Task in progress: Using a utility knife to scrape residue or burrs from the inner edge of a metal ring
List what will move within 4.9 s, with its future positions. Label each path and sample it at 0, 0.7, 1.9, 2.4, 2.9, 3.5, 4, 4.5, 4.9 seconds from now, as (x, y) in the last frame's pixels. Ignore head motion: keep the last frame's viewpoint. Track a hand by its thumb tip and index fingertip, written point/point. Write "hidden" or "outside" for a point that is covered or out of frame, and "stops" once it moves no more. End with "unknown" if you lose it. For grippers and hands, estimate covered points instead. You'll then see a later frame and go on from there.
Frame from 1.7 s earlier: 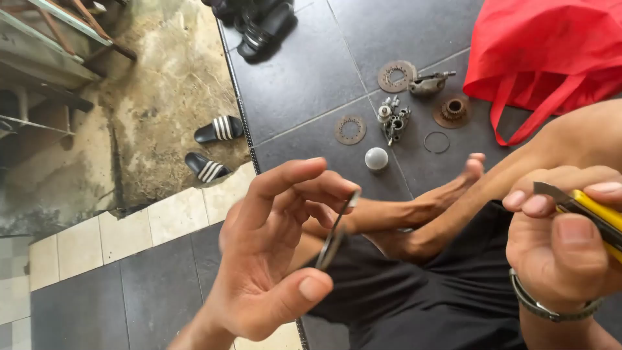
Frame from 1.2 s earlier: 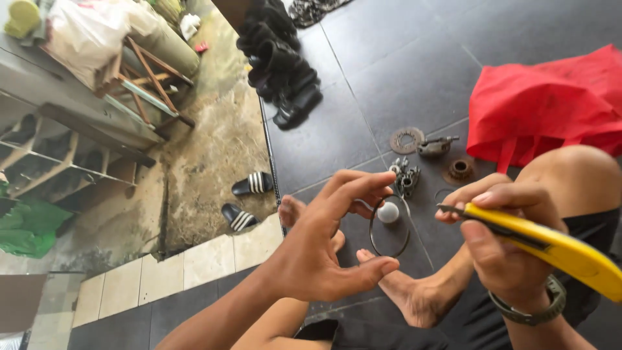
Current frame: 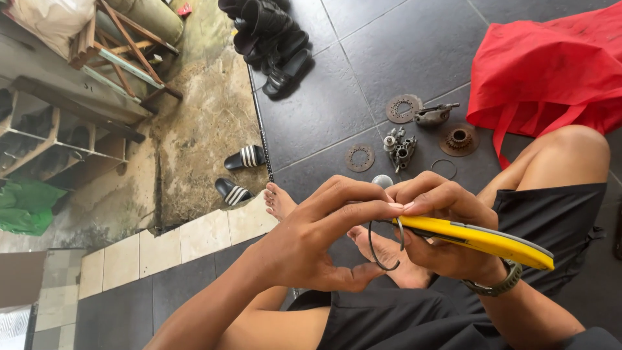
thin metal split ring: (386, 238) (385, 239) (379, 238) (380, 237) (383, 237) (384, 235) (380, 229) (381, 224) (383, 229)
yellow utility knife: (473, 238) (468, 240) (459, 243) (460, 240) (465, 238) (473, 235) (491, 228) (492, 229) (474, 231)
left hand: (375, 268)/(396, 213) (370, 263)/(394, 212) (371, 260)/(391, 213) (371, 260)/(393, 212) (378, 262)/(395, 211) (377, 259)/(396, 213) (371, 256)/(391, 209) (373, 257)/(391, 205) (375, 260)/(393, 202)
right hand: (399, 234)/(412, 213) (397, 235)/(409, 216) (391, 231)/(407, 218) (394, 230)/(407, 214) (400, 226)/(411, 210) (404, 223)/(417, 210) (424, 221)/(431, 204) (424, 225)/(430, 206) (405, 225)/(410, 207)

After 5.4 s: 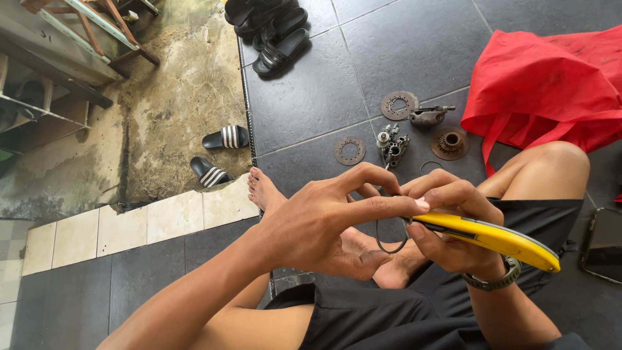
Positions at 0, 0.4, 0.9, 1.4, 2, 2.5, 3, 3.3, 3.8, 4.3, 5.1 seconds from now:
thin metal split ring: (392, 224) (393, 229) (392, 229) (390, 225) (390, 226) (390, 226) (392, 228) (393, 229) (394, 230) (394, 233) (397, 235)
yellow utility knife: (484, 236) (483, 233) (485, 233) (480, 235) (476, 236) (479, 238) (475, 238) (475, 240) (477, 244) (476, 250) (475, 252)

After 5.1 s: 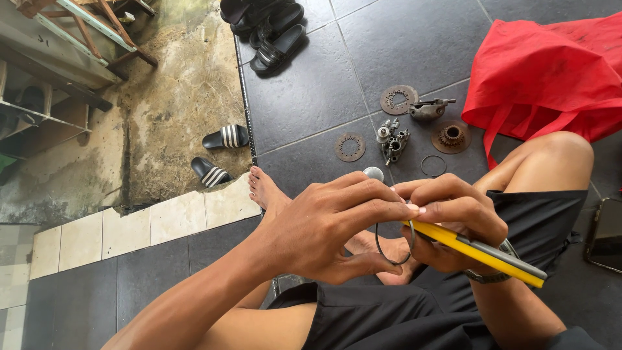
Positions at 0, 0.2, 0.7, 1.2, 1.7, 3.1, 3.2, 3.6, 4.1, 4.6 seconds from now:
left hand: (388, 259)/(412, 215) (398, 260)/(415, 207) (397, 267)/(404, 186) (397, 272)/(397, 174) (399, 270)/(398, 172) (395, 272)/(399, 180) (396, 274)/(399, 182) (397, 269)/(401, 186) stops
right hand: (406, 227)/(424, 214) (405, 231)/(427, 213) (406, 233)/(426, 208) (401, 232)/(425, 209) (401, 230)/(427, 210) (403, 235)/(424, 215) (402, 239)/(421, 217) stops

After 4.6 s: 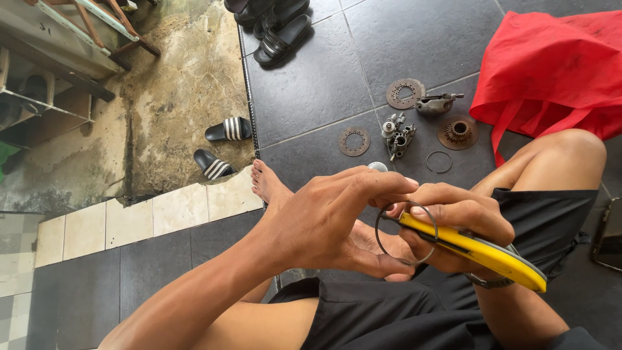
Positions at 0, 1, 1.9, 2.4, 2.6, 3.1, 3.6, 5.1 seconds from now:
thin metal split ring: (406, 232) (406, 228) (393, 223) (394, 225) (394, 225) (397, 221) stops
yellow utility knife: (473, 248) (485, 246) (486, 248) (484, 249) (483, 251) (485, 251) (488, 250) (483, 254)
left hand: (402, 266)/(408, 185) (397, 274)/(407, 171) (380, 256)/(418, 192) (383, 259)/(420, 192) (385, 262)/(420, 192) (389, 263)/(419, 190) (390, 260)/(416, 188) (385, 255)/(415, 187)
right hand: (406, 237)/(425, 218) (421, 245)/(439, 218) (415, 237)/(435, 215) (411, 239)/(433, 218) (412, 240)/(431, 220) (414, 234)/(434, 216) (415, 237)/(437, 215) (411, 242)/(430, 220)

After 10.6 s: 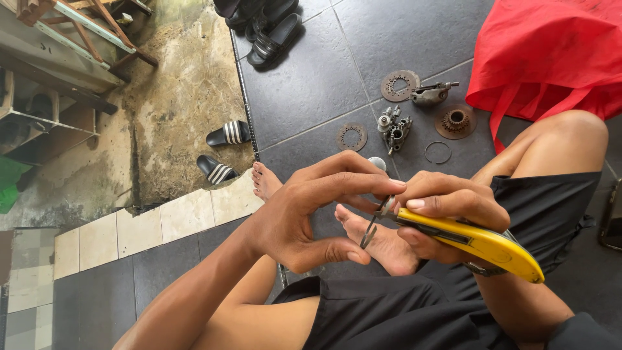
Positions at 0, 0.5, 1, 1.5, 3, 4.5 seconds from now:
left hand: (367, 261)/(397, 188) (361, 261)/(394, 189) (360, 259)/(394, 193) (363, 263)/(392, 201) (356, 257)/(389, 198) (358, 252)/(391, 197)

